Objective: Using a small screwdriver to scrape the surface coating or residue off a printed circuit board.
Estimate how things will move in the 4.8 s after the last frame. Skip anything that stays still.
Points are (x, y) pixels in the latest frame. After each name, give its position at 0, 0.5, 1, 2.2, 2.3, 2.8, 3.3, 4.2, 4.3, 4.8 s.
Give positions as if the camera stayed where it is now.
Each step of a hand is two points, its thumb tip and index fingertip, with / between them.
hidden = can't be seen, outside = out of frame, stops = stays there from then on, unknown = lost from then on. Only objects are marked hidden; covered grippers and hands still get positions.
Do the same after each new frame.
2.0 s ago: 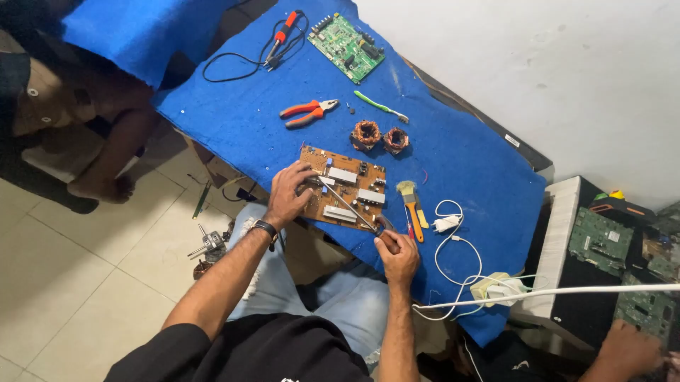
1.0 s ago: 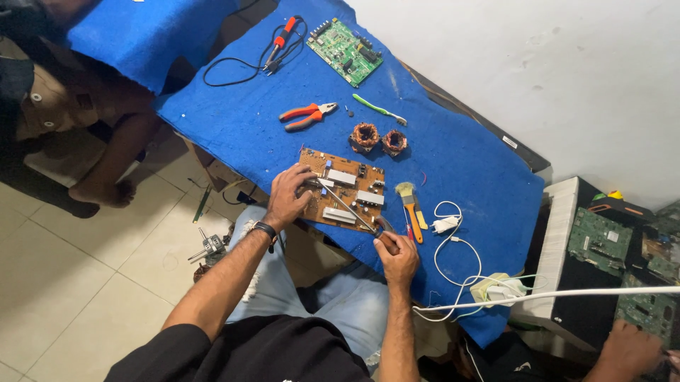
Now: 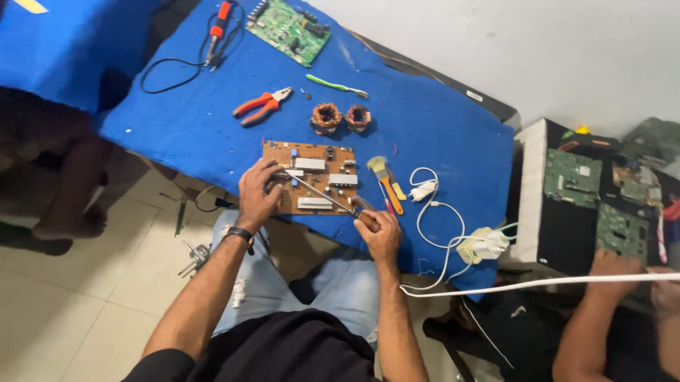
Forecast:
long screwdriver with brown handle: (334, 203) (338, 212) (299, 204) (234, 193) (235, 194) (233, 193) (254, 190) (240, 194) (239, 197) (233, 194)
left hand: (282, 187)/(284, 168) (278, 191)/(272, 163) (303, 224)/(314, 216) (222, 201)/(215, 205) (226, 199)/(218, 204) (224, 201)/(222, 203) (251, 198)/(248, 199) (231, 201)/(230, 207) (234, 204)/(233, 209) (231, 200)/(228, 206)
right hand: (354, 220)/(363, 212) (350, 232)/(358, 224) (292, 254)/(293, 244) (311, 222)/(308, 204) (311, 222)/(308, 205) (312, 221)/(308, 204) (313, 221)/(309, 204) (326, 212)/(324, 200) (305, 202)/(308, 185) (294, 174)/(290, 173)

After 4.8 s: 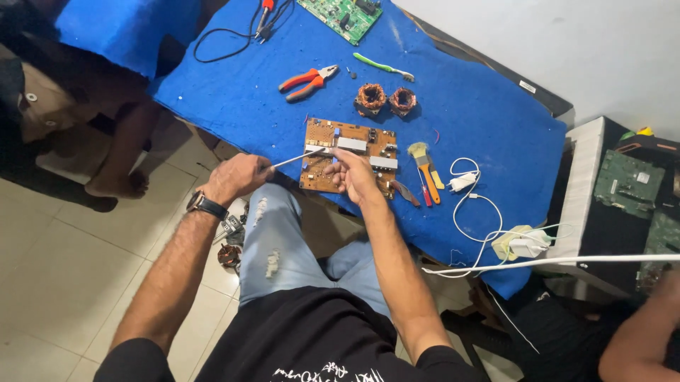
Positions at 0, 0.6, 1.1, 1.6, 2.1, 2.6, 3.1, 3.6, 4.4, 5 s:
long screwdriver with brown handle: (277, 164) (277, 159) (282, 159) (287, 166) (295, 173) (296, 164) (363, 177) (405, 186) (422, 182) (426, 179)
left hand: (275, 170)/(271, 175) (268, 163)/(266, 167) (274, 164)/(272, 166) (281, 172)/(276, 182) (285, 182)/(284, 199) (300, 177)/(311, 184) (363, 196)/(366, 197) (331, 150)/(319, 148) (327, 146)/(322, 148) (332, 145)/(323, 142)
right hand: (337, 150)/(331, 149) (340, 148)/(327, 148) (341, 150)/(329, 149) (421, 183)/(421, 178) (425, 193)/(430, 187) (430, 193)/(437, 189) (349, 235)/(349, 227) (400, 226)/(400, 225) (423, 215)/(435, 209) (424, 213)/(436, 210)

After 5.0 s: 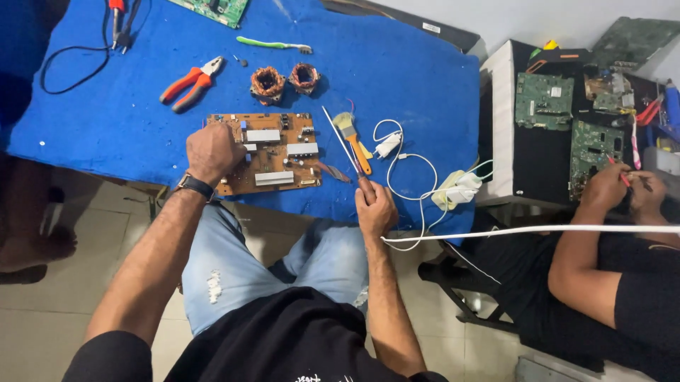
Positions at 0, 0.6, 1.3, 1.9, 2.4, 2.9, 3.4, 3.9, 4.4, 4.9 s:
brown circuit board: (265, 153) (265, 153) (265, 153) (263, 152) (278, 148) (277, 155) (275, 169) (270, 161) (280, 161) (280, 158)
left hand: (238, 147)/(227, 147) (242, 149)/(235, 150) (231, 203)/(213, 165) (238, 173)/(240, 181) (262, 186)/(257, 206) (253, 196)/(251, 210) (234, 183)/(230, 195) (226, 156)/(209, 163) (237, 147)/(218, 132) (241, 149)/(225, 132)
right hand: (357, 190)/(367, 183) (354, 192)/(366, 184) (351, 181)/(352, 171) (325, 182)/(326, 176) (328, 182)/(328, 174) (330, 168)/(336, 162) (329, 190)/(331, 184) (309, 207)/(314, 194) (306, 218)/(310, 203) (351, 193)/(360, 172)

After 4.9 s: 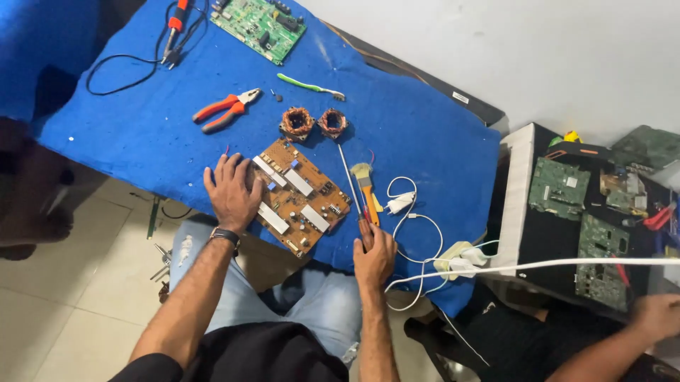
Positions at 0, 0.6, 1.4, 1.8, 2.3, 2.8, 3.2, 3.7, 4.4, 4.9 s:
long screwdriver with brown handle: (355, 197) (350, 227) (305, 232) (301, 230) (304, 226) (299, 220) (294, 212) (284, 207) (274, 176) (339, 214)
left hand: (258, 179)/(247, 160) (255, 179)/(248, 162) (252, 180)/(259, 164) (255, 185)/(267, 170) (255, 184)/(268, 169) (252, 183)/(265, 166) (250, 181)/(254, 157) (250, 184)/(248, 157) (252, 185)/(251, 161) (264, 179)/(261, 168)
right hand: (356, 242)/(369, 224) (346, 285)/(356, 259) (318, 265)/(323, 245) (315, 261)/(319, 240) (324, 250)/(322, 236) (318, 246)/(315, 248) (313, 247)/(317, 247) (294, 230)/(303, 227) (296, 202)/(300, 182) (359, 251)/(364, 231)

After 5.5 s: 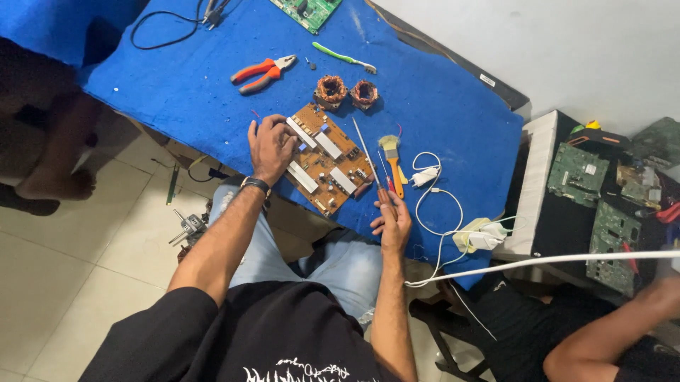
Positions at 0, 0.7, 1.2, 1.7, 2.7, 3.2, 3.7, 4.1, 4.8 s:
long screwdriver with brown handle: (374, 172) (371, 173) (373, 170) (377, 171) (379, 172) (381, 169) (385, 169) (381, 169) (388, 170)
left hand: (297, 139)/(293, 140) (299, 137)/(295, 139) (288, 133)/(286, 136) (283, 108)/(282, 110) (299, 143)/(294, 140) (298, 143)/(293, 143) (303, 142)/(295, 145) (318, 126)/(316, 107) (312, 133)/(293, 141)

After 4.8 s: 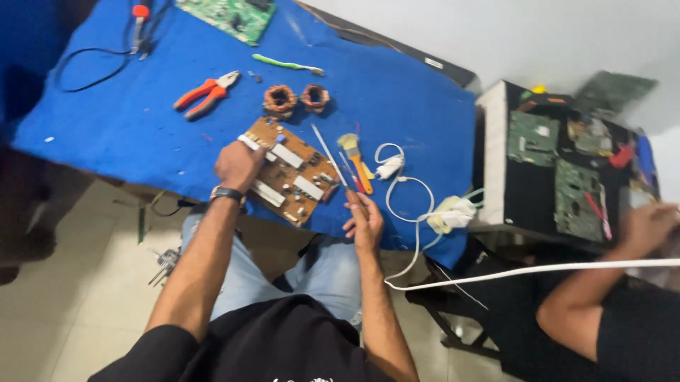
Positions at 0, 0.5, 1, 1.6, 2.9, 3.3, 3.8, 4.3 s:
brown circuit board: (285, 172) (285, 172) (285, 172) (285, 172) (267, 147) (278, 141) (308, 160) (309, 163)
long screwdriver with brown handle: (339, 173) (358, 172) (347, 174) (338, 171) (338, 185) stops
small brown curved scraper blade: (329, 193) (329, 193) (329, 193) (329, 193) (335, 191) (354, 200) stops
left hand: (267, 147)/(250, 158) (268, 149)/(264, 155) (239, 136)/(228, 116) (242, 177)/(228, 148) (225, 135)/(224, 145) (236, 141)/(242, 149) (280, 156)/(280, 165) (279, 159)/(276, 162)
right hand: (354, 205)/(358, 194) (356, 206)/(359, 195) (355, 205)/(359, 194) (342, 202)/(346, 193) (336, 197)/(335, 202) (357, 202)/(353, 212) (358, 203)/(354, 214) (349, 208)/(352, 215)

